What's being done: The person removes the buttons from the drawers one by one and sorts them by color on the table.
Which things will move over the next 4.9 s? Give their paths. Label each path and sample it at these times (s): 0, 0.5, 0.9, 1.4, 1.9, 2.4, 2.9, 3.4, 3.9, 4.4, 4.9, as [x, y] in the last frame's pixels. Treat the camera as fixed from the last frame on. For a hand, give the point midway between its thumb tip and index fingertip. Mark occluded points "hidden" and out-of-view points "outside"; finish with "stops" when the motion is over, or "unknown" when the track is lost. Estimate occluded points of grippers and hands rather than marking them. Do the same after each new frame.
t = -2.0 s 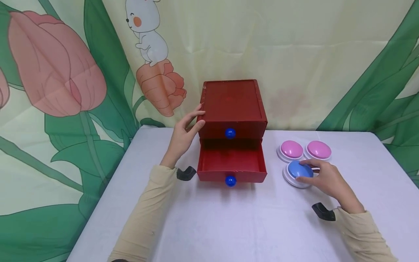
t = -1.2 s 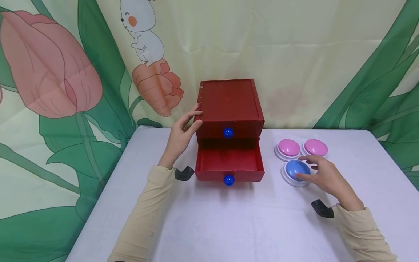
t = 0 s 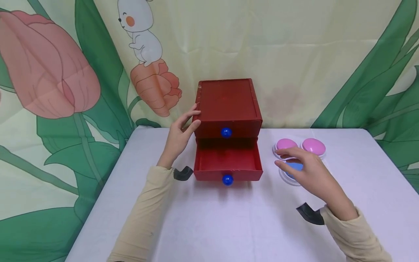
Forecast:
red drawer with blue knob: [228, 164] [228, 164] [228, 164] [228, 164] [228, 164] [228, 164] [228, 163] [227, 161] [227, 161] [228, 157] [227, 154]
right hand: [279, 160] [267, 168] [255, 178] [242, 184] [233, 187] [229, 189] [228, 187] [226, 183] [226, 181] [227, 175] [226, 168]

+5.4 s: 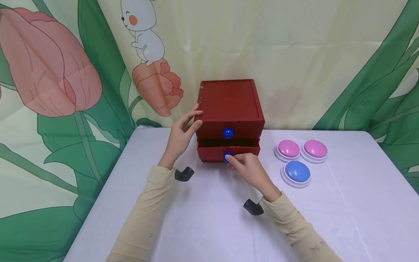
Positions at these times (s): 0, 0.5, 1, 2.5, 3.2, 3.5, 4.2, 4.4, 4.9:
right hand: [228, 162] [228, 155] [228, 153] [230, 163] [229, 163] [229, 165] [229, 170] [228, 172] [228, 175]

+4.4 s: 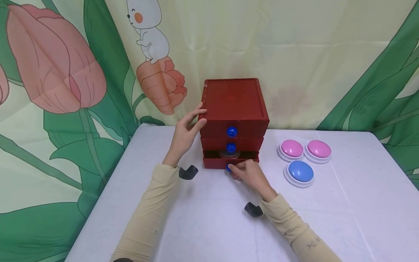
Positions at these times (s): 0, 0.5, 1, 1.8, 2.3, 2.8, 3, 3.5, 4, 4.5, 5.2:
red drawer with blue knob: [231, 160] [231, 162] [231, 164] [231, 168] [231, 171] [232, 174] stops
right hand: [231, 171] [231, 174] [231, 177] [232, 183] [232, 186] [232, 192] [232, 193] [232, 196] [236, 194] [243, 187] [244, 174]

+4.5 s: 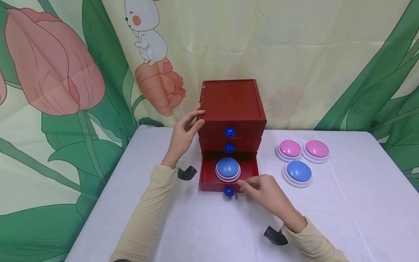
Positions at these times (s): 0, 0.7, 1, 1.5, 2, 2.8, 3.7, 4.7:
blue button with white base: [228, 169] [228, 169] [228, 169] [228, 169] [228, 169] [228, 169] [232, 169] [249, 166]
right hand: [241, 187] [242, 174] [239, 172] [233, 170] [230, 169] [228, 169] [232, 168] [251, 165]

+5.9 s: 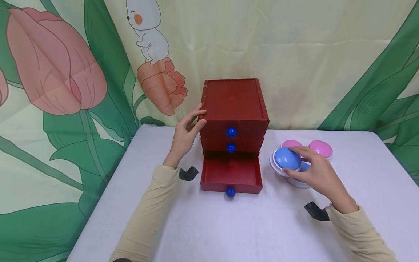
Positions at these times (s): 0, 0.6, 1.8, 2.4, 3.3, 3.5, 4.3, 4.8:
blue button with white base: [286, 161] [304, 163] [327, 166] [332, 171] [332, 174] stops
right hand: [290, 160] [309, 161] [331, 165] [336, 170] [336, 172] [336, 169] [310, 165] [288, 167]

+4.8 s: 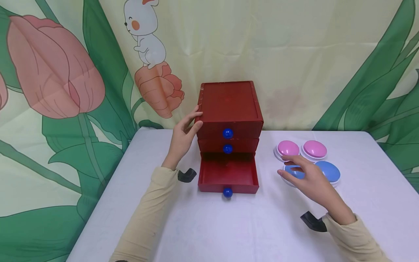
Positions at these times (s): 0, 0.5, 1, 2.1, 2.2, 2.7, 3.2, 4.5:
right hand: [283, 166] [268, 172] [256, 179] [240, 197] [240, 197] [235, 199] [231, 199] [230, 193]

